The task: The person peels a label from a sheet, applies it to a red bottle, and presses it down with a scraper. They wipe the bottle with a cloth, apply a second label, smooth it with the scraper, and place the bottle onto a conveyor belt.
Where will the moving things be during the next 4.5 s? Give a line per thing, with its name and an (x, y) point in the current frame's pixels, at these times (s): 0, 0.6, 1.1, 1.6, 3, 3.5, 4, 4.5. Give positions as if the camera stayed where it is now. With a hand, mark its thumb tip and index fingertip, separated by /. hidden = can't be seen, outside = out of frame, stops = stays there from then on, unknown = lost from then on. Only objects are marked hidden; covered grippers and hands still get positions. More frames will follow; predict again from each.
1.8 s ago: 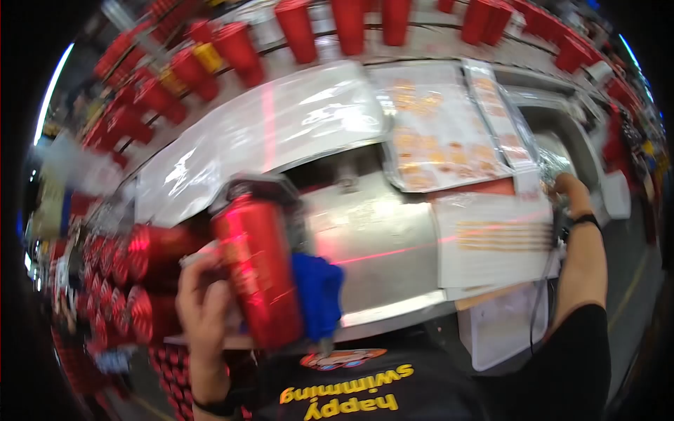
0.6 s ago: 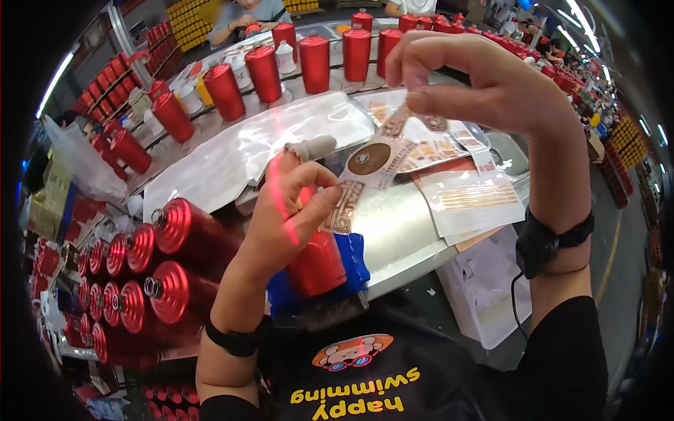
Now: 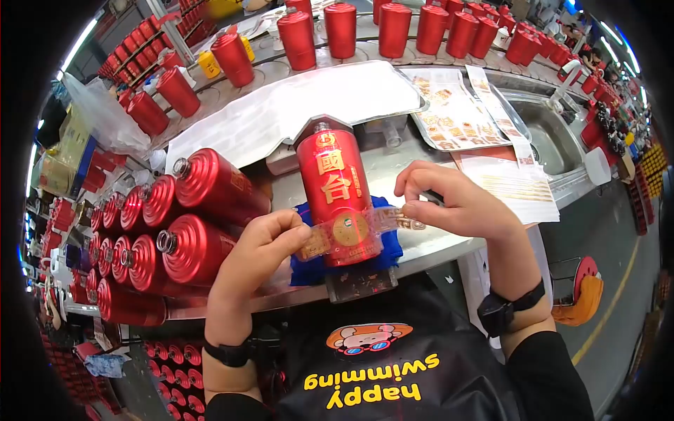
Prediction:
green scraper: (432, 197) (414, 196) (414, 194) (412, 194) hidden (385, 209) stops
left hand: (308, 228)/(302, 242) (307, 227)/(305, 238) (313, 225)/(304, 235) (311, 226)/(306, 235) (331, 252)/(302, 192) (333, 249)/(301, 187) (332, 243)/(301, 186) (344, 222)/(303, 181)
right hand: (408, 212)/(419, 207) (393, 208)/(403, 206) stops

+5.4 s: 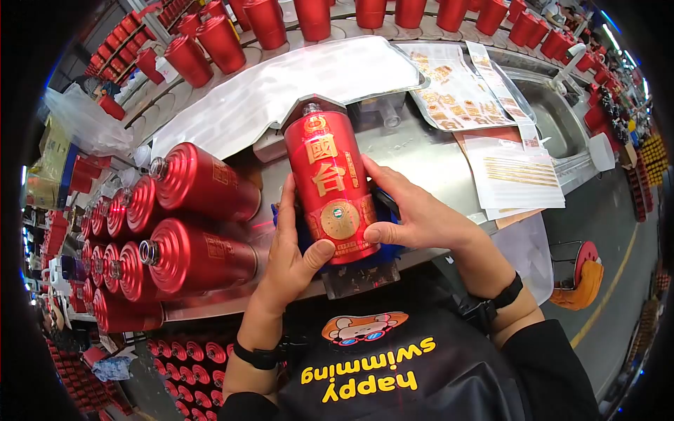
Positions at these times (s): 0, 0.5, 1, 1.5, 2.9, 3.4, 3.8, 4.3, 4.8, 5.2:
gold medallion label strip: (339, 219) (340, 219) (341, 219) (340, 220) (344, 216) (349, 215) stops
green scraper: (383, 203) (385, 205) (385, 205) (384, 206) (350, 259) (367, 243) (359, 254) (403, 215) hidden hidden
left hand: (333, 244)/(291, 176) (334, 253)/(290, 178) (329, 250)/(291, 179) (329, 239)/(289, 173) (351, 264)/(292, 194) (359, 265)/(292, 195) (357, 265)/(294, 196) (352, 261)/(299, 195) (319, 214)/(290, 172) (319, 230)/(290, 179)
right hand: (365, 240)/(368, 157) (366, 246)/(367, 157) (368, 244)/(370, 158) (365, 249)/(368, 157) (381, 262)/(364, 254) (389, 249)/(380, 239) (384, 257)/(371, 252) (402, 227)/(398, 197) (395, 221)/(362, 194) (392, 222)/(360, 194)

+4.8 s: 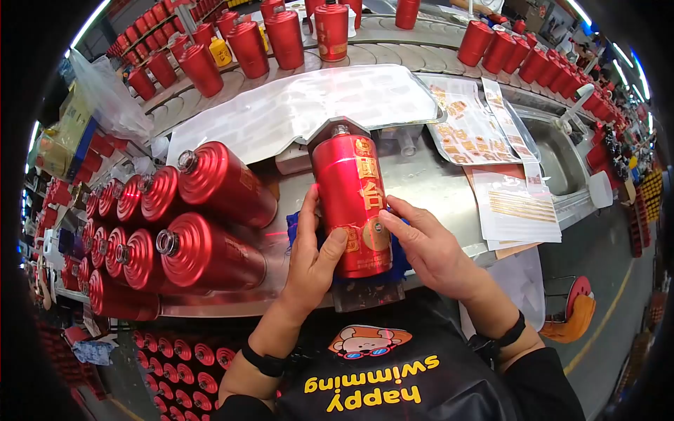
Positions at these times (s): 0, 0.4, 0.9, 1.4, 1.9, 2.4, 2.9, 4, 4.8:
gold medallion label strip: (373, 234) (371, 235) (369, 235) (368, 235) (367, 234) (356, 237) hidden (346, 237) (363, 233)
left hand: (343, 229)/(316, 187) (340, 244)/(314, 194) (320, 236)/(308, 190) (330, 235)/(312, 191) (337, 236)/(314, 191) (325, 232)/(312, 193) (367, 274)/(341, 216) (362, 277)/(315, 219) (361, 233)/(319, 181)

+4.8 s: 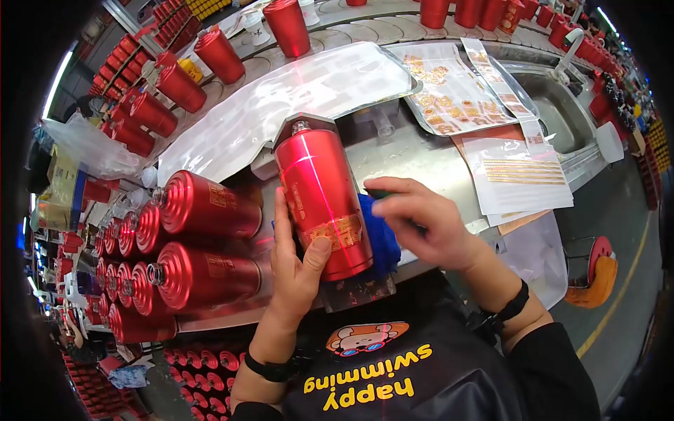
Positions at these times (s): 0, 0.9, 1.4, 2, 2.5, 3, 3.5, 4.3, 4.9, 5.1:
gold medallion label strip: (332, 235) (331, 235) (331, 235) (328, 235) (327, 236) (321, 237) (317, 239) (312, 243) stops
green scraper: (388, 200) (392, 205) (385, 211) (378, 213) (377, 215) (360, 225) (385, 229) (344, 227) (330, 243) (343, 221)
left hand: (325, 237)/(281, 188) (322, 238)/(280, 187) (315, 235)/(283, 190) (320, 238)/(280, 190) (326, 239)/(281, 189) (324, 238)/(280, 188) (370, 273)/(370, 228) (344, 279)/(270, 232) (345, 275)/(269, 229) (347, 272)/(267, 224)
right hand: (389, 226)/(378, 206) (393, 220)/(373, 207) (393, 232)/(359, 230) (371, 242)/(366, 232) (371, 244)/(367, 232) (358, 220)/(352, 184) (380, 219)/(378, 203) (347, 238)/(334, 219) (332, 254)/(325, 234) (349, 221)/(334, 209)

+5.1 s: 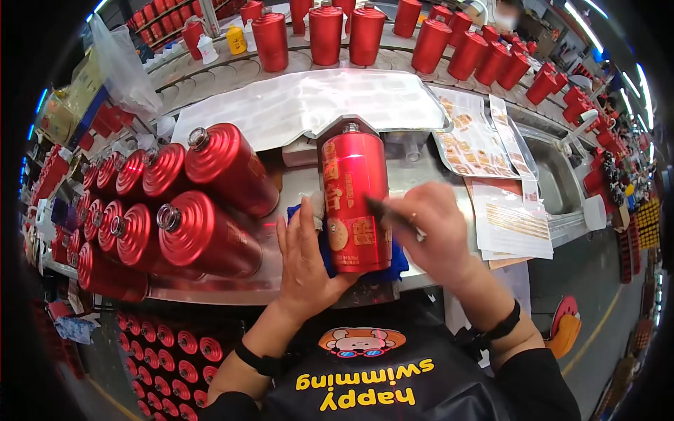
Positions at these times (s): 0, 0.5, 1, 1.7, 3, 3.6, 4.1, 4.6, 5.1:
red bottle with gold characters: (356, 200) (357, 200) (356, 200) (355, 200) (355, 200) (354, 200) (356, 197) (364, 195) (369, 192)
gold medallion label strip: (339, 234) (354, 232) (369, 233) (343, 233) (372, 230) hidden hidden (375, 228) (373, 228)
green scraper: (391, 217) (397, 180) (380, 211) (373, 224) (399, 228) (360, 234) (387, 236) (411, 233) (423, 226)
left hand: (363, 270)/(307, 203) (366, 269)/(309, 200) (367, 270)/(321, 201) (371, 269)/(320, 198) (372, 267)/(322, 197) (368, 267)/(322, 198) (362, 263)/(344, 216) (374, 290)/(374, 230) (354, 226)/(357, 182)
right hand: (392, 219)/(390, 203) (386, 193)/(388, 175) (378, 219)/(379, 200) (374, 218)/(375, 204) (398, 240)/(390, 214) (366, 230)/(367, 212) (390, 226)/(392, 214) (414, 222)/(415, 213) (427, 217)/(425, 206)

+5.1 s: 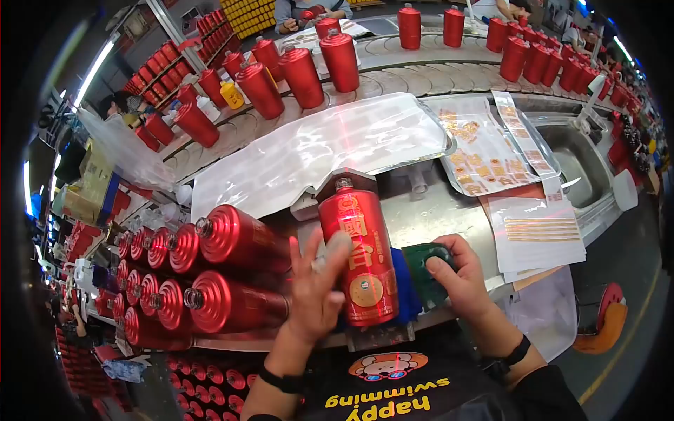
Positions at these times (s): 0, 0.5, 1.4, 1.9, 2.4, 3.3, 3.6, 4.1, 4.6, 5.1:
green scraper: (427, 270) (320, 192) (607, 324) hidden hidden hidden (403, 306) (401, 307) (420, 292) (405, 294)
left hand: (344, 293)/(348, 245) (328, 287)/(304, 241) unknown
right hand: (428, 262)/(428, 248) (328, 196)/(330, 183) (605, 353)/(634, 344) unknown

